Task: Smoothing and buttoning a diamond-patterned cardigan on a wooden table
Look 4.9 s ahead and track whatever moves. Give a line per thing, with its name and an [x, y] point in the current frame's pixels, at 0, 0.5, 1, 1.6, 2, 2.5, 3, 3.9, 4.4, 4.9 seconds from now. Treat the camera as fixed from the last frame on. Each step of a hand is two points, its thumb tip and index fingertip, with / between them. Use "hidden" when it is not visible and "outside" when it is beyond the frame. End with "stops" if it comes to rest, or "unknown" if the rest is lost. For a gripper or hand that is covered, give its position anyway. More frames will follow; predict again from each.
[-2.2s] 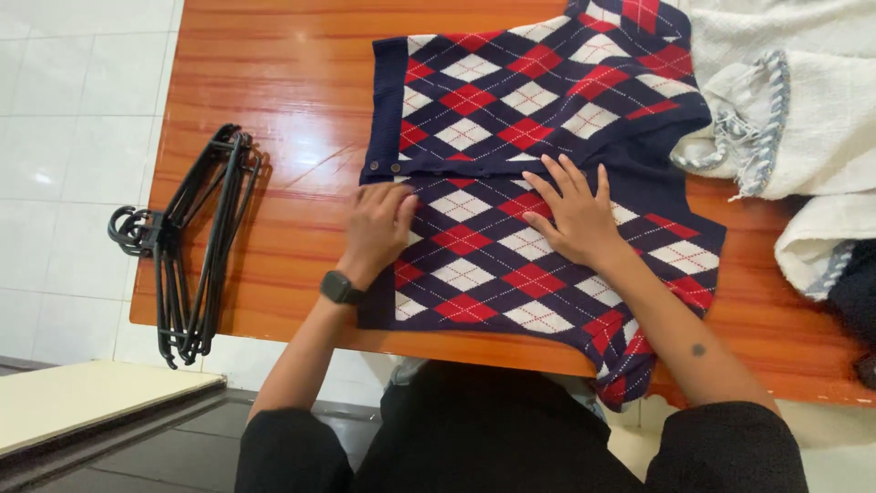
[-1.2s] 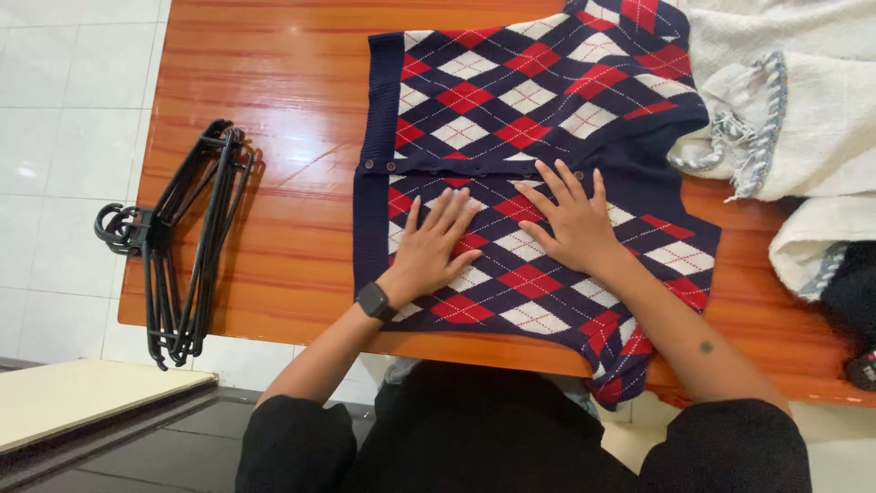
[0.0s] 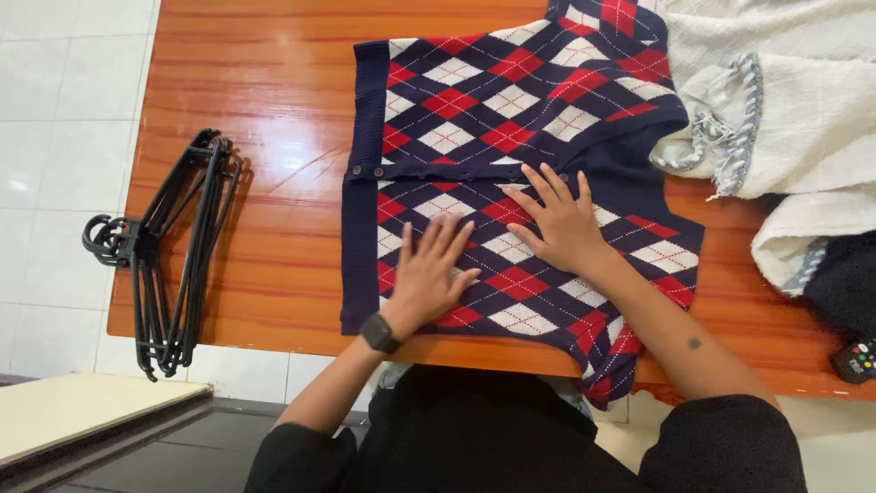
left hand: [479, 269]/[468, 219] [456, 264]/[438, 216] [402, 222]/[366, 183] [432, 238]/[401, 196] [433, 254]/[414, 209] [519, 277]/[520, 223] [515, 255]/[511, 211] [490, 273]/[485, 226] [504, 255]/[500, 211] [534, 238]/[528, 172]
right hand: [509, 224]/[506, 189] [511, 226]/[510, 191] [513, 226]/[511, 191] [512, 227]/[511, 193] [513, 227]/[511, 192] [515, 231]/[509, 192] [514, 232]/[508, 192] [511, 232]/[509, 193] [513, 233]/[515, 198] [526, 236]/[522, 197]

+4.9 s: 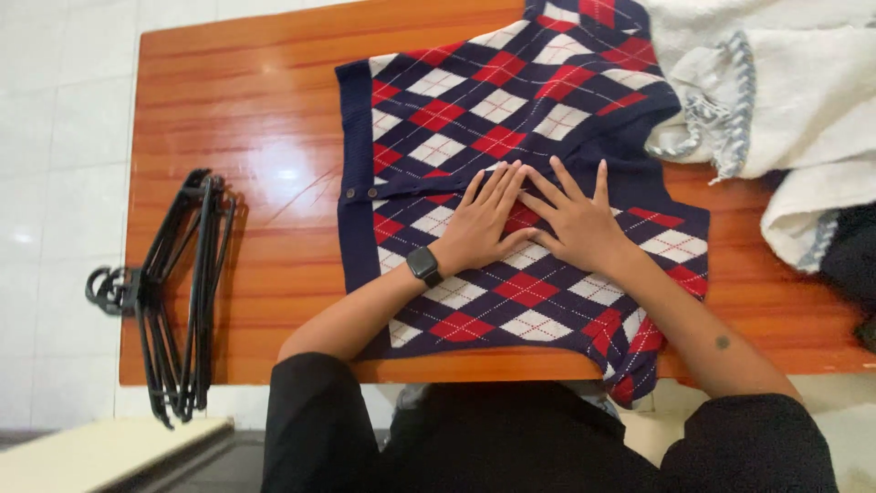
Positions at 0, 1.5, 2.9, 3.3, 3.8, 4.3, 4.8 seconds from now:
navy, red and white argyle cardigan: [515, 186] [499, 195] [499, 204] [498, 203] [498, 201] [493, 195] [493, 195]
left hand: [538, 236]/[524, 171] [514, 215]/[515, 174] [509, 217]/[508, 176] [506, 215]/[507, 176] [507, 214]/[507, 176] [510, 215]/[504, 174] [492, 204]/[502, 175]
right hand: [529, 235]/[521, 196] [599, 240]/[644, 184] [523, 299]/[528, 242] [545, 259]/[574, 206] [550, 259]/[572, 214] [600, 220]/[610, 187] [649, 222]/[676, 194]

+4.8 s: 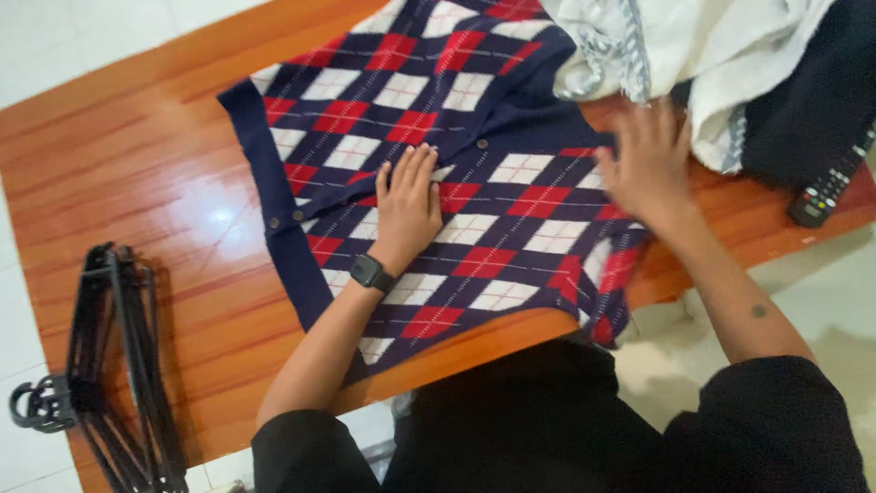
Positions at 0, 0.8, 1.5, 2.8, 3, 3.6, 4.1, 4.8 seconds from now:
navy, red and white argyle cardigan: [433, 175] [440, 178] [439, 177] [435, 162] [434, 158] [439, 156] [432, 156] [429, 157]
left hand: [435, 185]/[436, 153] [441, 188]/[440, 154] [441, 186]/[439, 151] [417, 245]/[413, 204] [309, 259]/[307, 238] [382, 209]/[336, 165] [439, 237]/[403, 179] [395, 227]/[357, 177]
right hand: [588, 160]/[606, 126] [513, 230]/[518, 177] [497, 269]/[486, 216] [437, 204]/[422, 151] [436, 200]/[421, 152] [441, 200]/[425, 152] stops

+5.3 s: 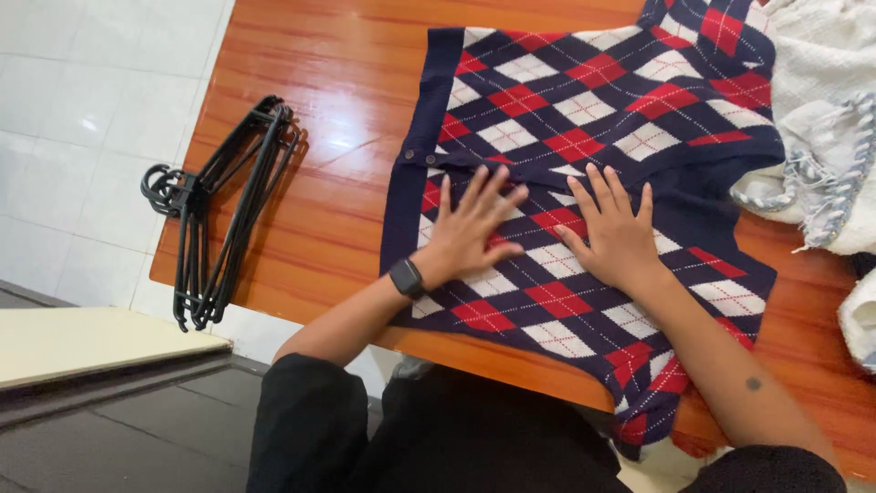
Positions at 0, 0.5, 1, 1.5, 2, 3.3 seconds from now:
left hand: [519, 247]/[516, 180] [512, 233]/[514, 170] [471, 185]/[450, 120] [500, 200]/[469, 140] [518, 224]/[501, 158] [486, 195]/[457, 134]

